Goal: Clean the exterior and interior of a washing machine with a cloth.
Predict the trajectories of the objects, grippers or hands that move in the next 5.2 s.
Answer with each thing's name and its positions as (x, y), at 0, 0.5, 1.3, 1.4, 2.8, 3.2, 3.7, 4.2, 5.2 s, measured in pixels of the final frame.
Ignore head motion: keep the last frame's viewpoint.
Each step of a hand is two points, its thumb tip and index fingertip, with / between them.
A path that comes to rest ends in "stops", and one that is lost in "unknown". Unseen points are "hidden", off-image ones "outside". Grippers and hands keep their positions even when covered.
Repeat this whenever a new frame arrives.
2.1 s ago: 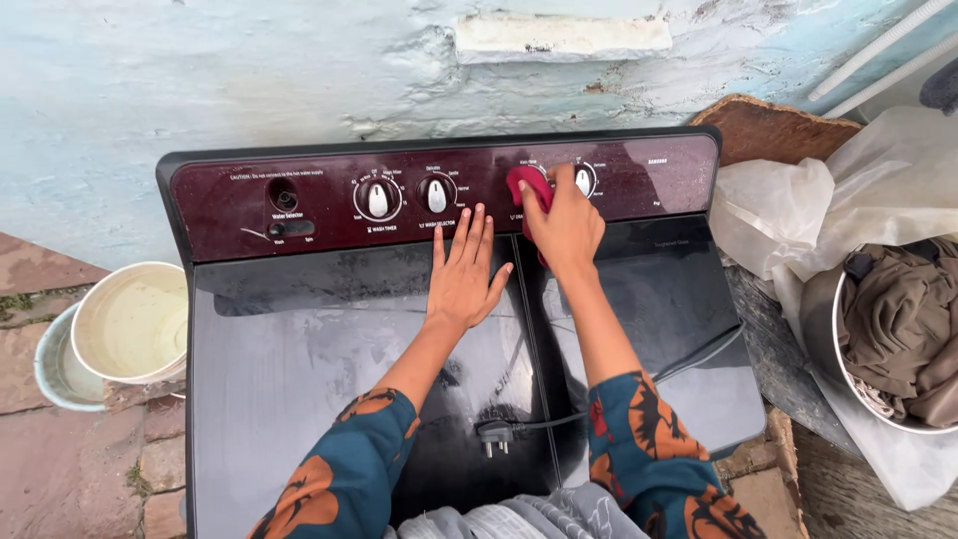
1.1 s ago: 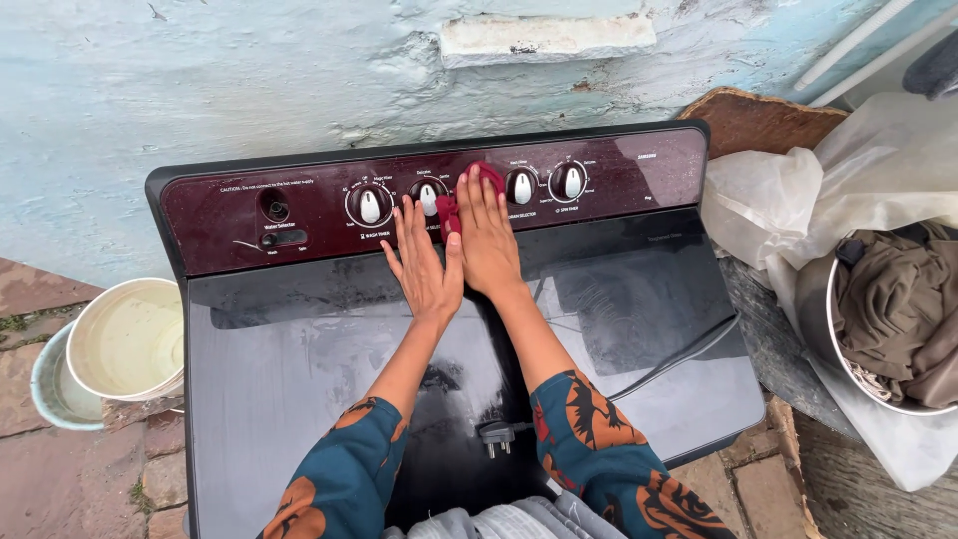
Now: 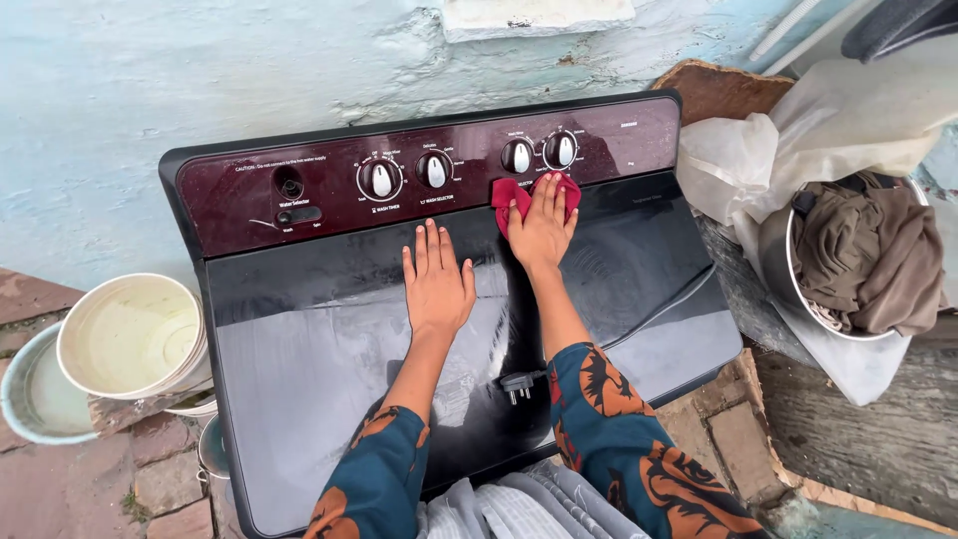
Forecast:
red cleaning cloth: (533, 199) (493, 233) (527, 208) (559, 196) (551, 152) (629, 135) (501, 129) (522, 148) (603, 171)
left hand: (470, 263)/(443, 229) (457, 270)/(438, 230) (446, 265)/(427, 227) (443, 265)/(424, 229) (504, 215)/(469, 178) stops
right hand: (515, 204)/(551, 175) (484, 239)/(487, 201) (518, 220)/(513, 187) (551, 203)/(549, 170) (552, 156)/(552, 115) (617, 137)/(643, 97) (497, 149)/(470, 110) (525, 146)/(495, 113) (609, 171)/(638, 140)

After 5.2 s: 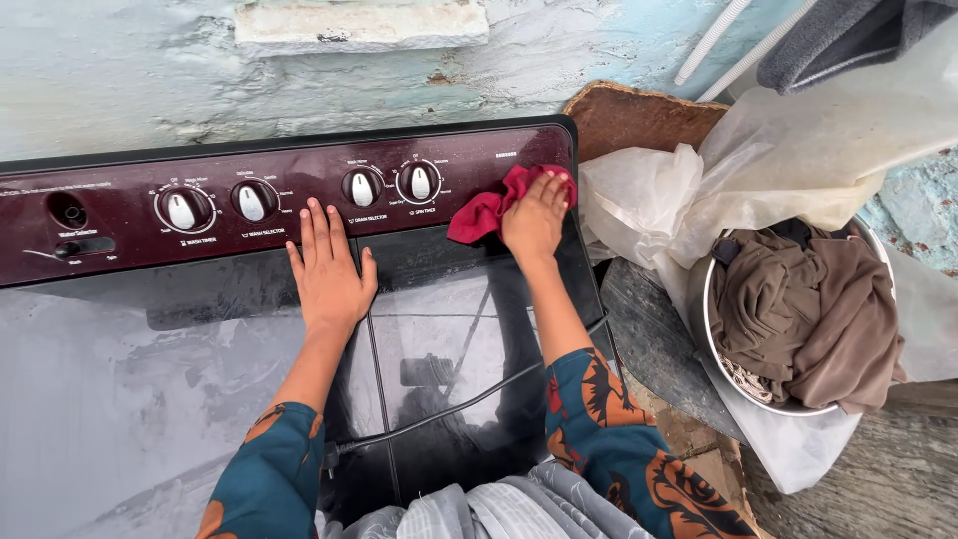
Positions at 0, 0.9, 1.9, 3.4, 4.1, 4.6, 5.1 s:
red cleaning cloth: (509, 202) (423, 217) (393, 198) (400, 203) (420, 235) (457, 201) (453, 223)
right hand: (514, 203)/(548, 171) (389, 259)/(396, 198) (323, 216)/(318, 156) (336, 213)/(333, 180) (403, 257)/(410, 216) (441, 214)/(442, 153) (432, 239)/(441, 189)

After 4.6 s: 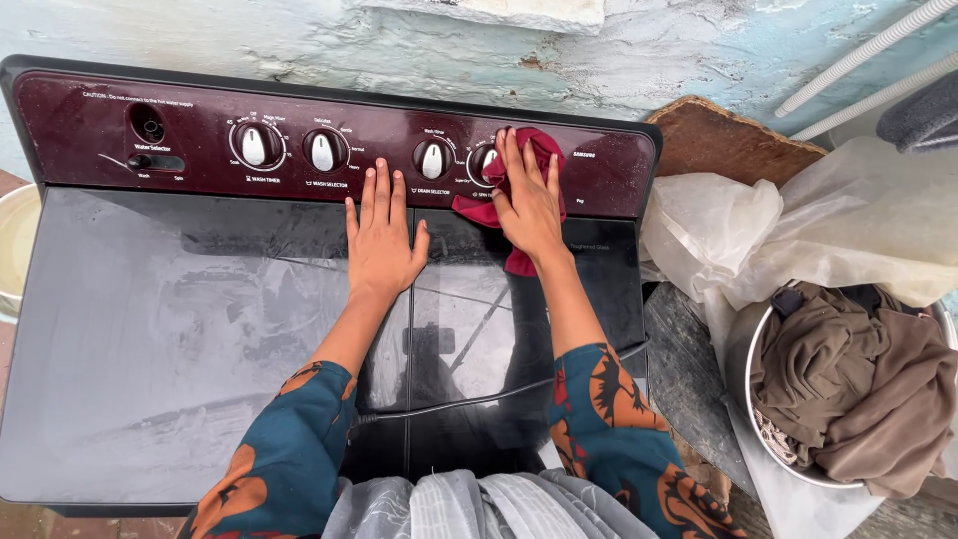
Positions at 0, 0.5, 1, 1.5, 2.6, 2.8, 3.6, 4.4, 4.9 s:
red cleaning cloth: (519, 187) (510, 209) (471, 208) (485, 219) (491, 216) (473, 236) (445, 240) (595, 296) (523, 278)
left hand: (422, 227)/(394, 172) (420, 225)/(392, 171) (419, 227)/(392, 173) (420, 226)/(391, 173) (424, 226)/(395, 175) (404, 220)/(385, 169) (349, 206)/(327, 180) (299, 309)/(300, 292) (319, 315)/(310, 296)
right hand: (499, 197)/(515, 134) (485, 221)/(506, 172) (467, 208)/(460, 169) (443, 221)/(461, 178) (434, 222)/(449, 178) (420, 239)/(422, 200) (372, 237)/(359, 190) (560, 240)/(577, 219) (441, 244)/(438, 217)

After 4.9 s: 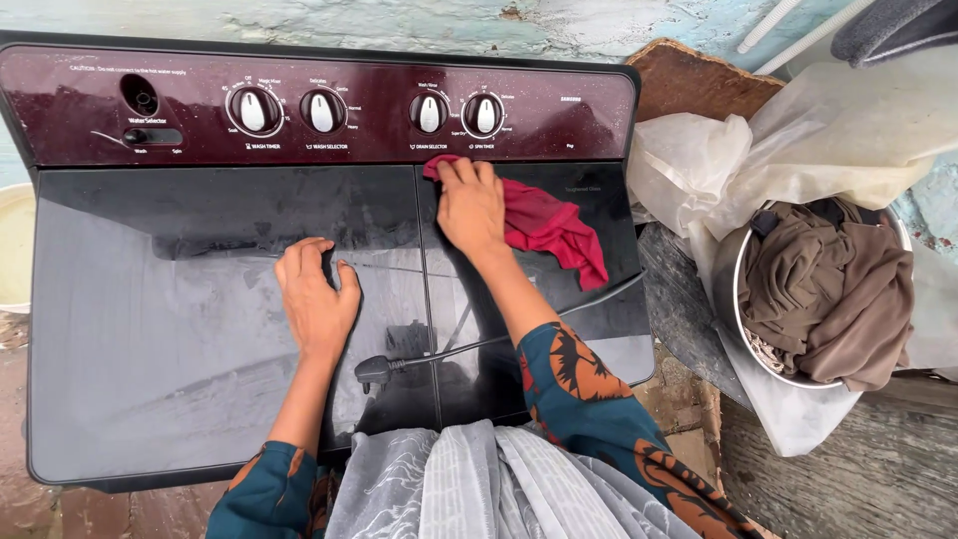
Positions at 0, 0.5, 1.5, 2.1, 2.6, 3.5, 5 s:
red cleaning cloth: (527, 217) (509, 202) (586, 244) (368, 291) (305, 267) (264, 322) (298, 352)
left hand: (339, 265)/(328, 247) (340, 265)/(333, 250) (397, 377)/(384, 359) (224, 338)/(228, 329) (257, 269)/(258, 279) (156, 269)/(212, 273) (167, 352)/(140, 323)
right hand: (446, 192)/(440, 166) (431, 213)/(424, 174) (542, 206)/(574, 190) (327, 243)/(317, 231) (362, 207)/(357, 192) (304, 248)/(305, 275) (425, 316)/(435, 324)

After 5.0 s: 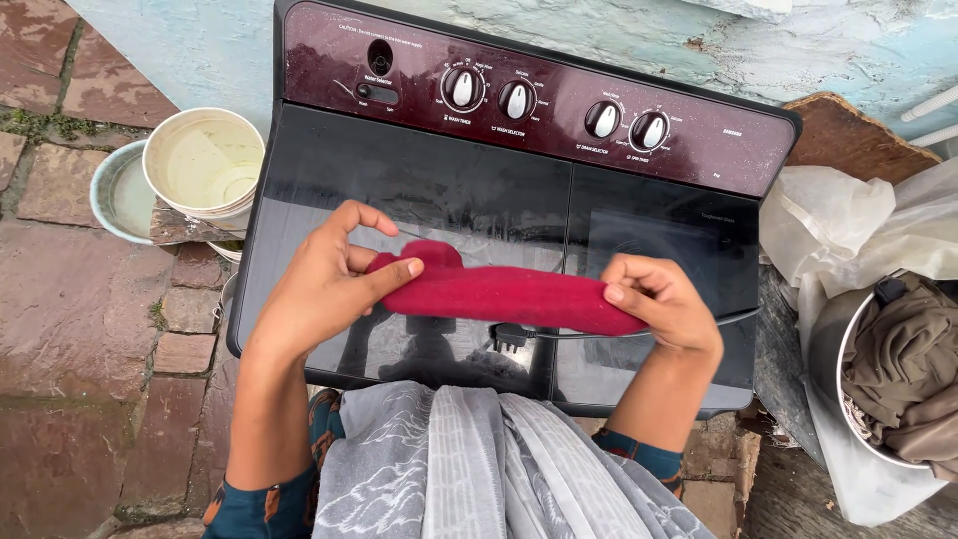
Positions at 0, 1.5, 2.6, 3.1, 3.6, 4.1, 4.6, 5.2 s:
red cleaning cloth: (501, 292) (669, 201) (709, 222) (561, 211) (742, 315) (605, 321) (686, 223) (719, 283)
black power plug with cord: (509, 334) (509, 334) (509, 334) (530, 328) (534, 257) (533, 129) (522, 135) (526, 135)
left hand: (416, 264)/(392, 236) (503, 229)/(487, 186) (507, 248)/(510, 209) (534, 334)/(547, 314) (546, 258)/(552, 251) (551, 133)/(551, 123) (544, 130)/(537, 129) (548, 133)/(537, 137)
right hand: (606, 288)/(610, 298) (625, 179)/(675, 164) (691, 193)/(732, 185) (520, 219)/(529, 187) (831, 367)/(801, 314) (546, 355)/(555, 309) (636, 208)/(673, 176) (699, 259)/(735, 242)

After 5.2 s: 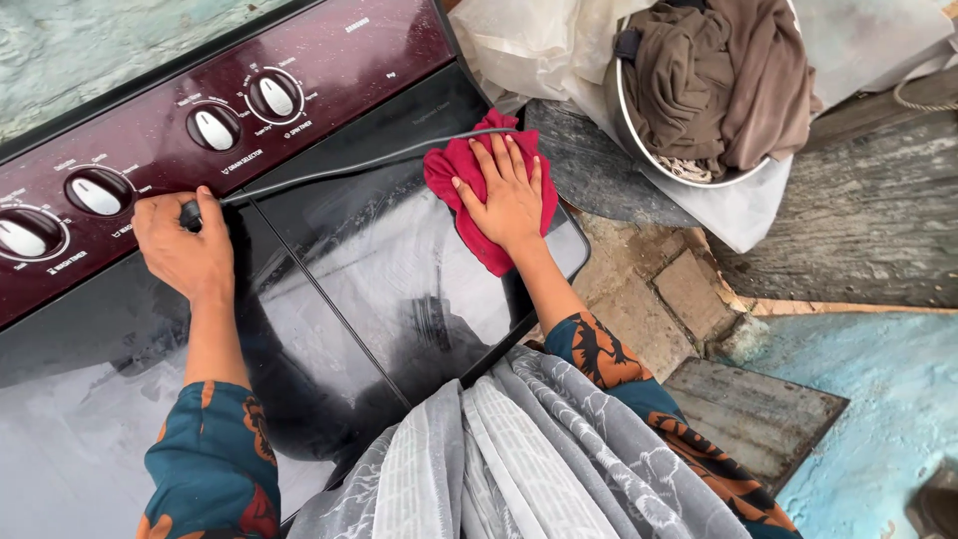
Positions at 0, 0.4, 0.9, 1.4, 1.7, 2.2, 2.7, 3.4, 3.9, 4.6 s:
red cleaning cloth: (491, 187) (542, 257) (448, 319) (525, 296) (445, 257) (183, 482) (363, 316) (56, 389) (21, 515) outside
black power plug with cord: (192, 214) (196, 210) (212, 214) stops
left hand: (207, 196)/(202, 208) (209, 192)/(201, 203) (238, 242)/(179, 232) (222, 376)/(170, 358) (127, 490)/(71, 494) outside outside outside outside outside
right hand: (455, 183)/(475, 140) (509, 237)/(540, 204) (409, 341)/(412, 298) (473, 314)/(488, 269) (385, 277)/(406, 212) outside (314, 347)/(314, 278) (19, 449)/outside outside outside

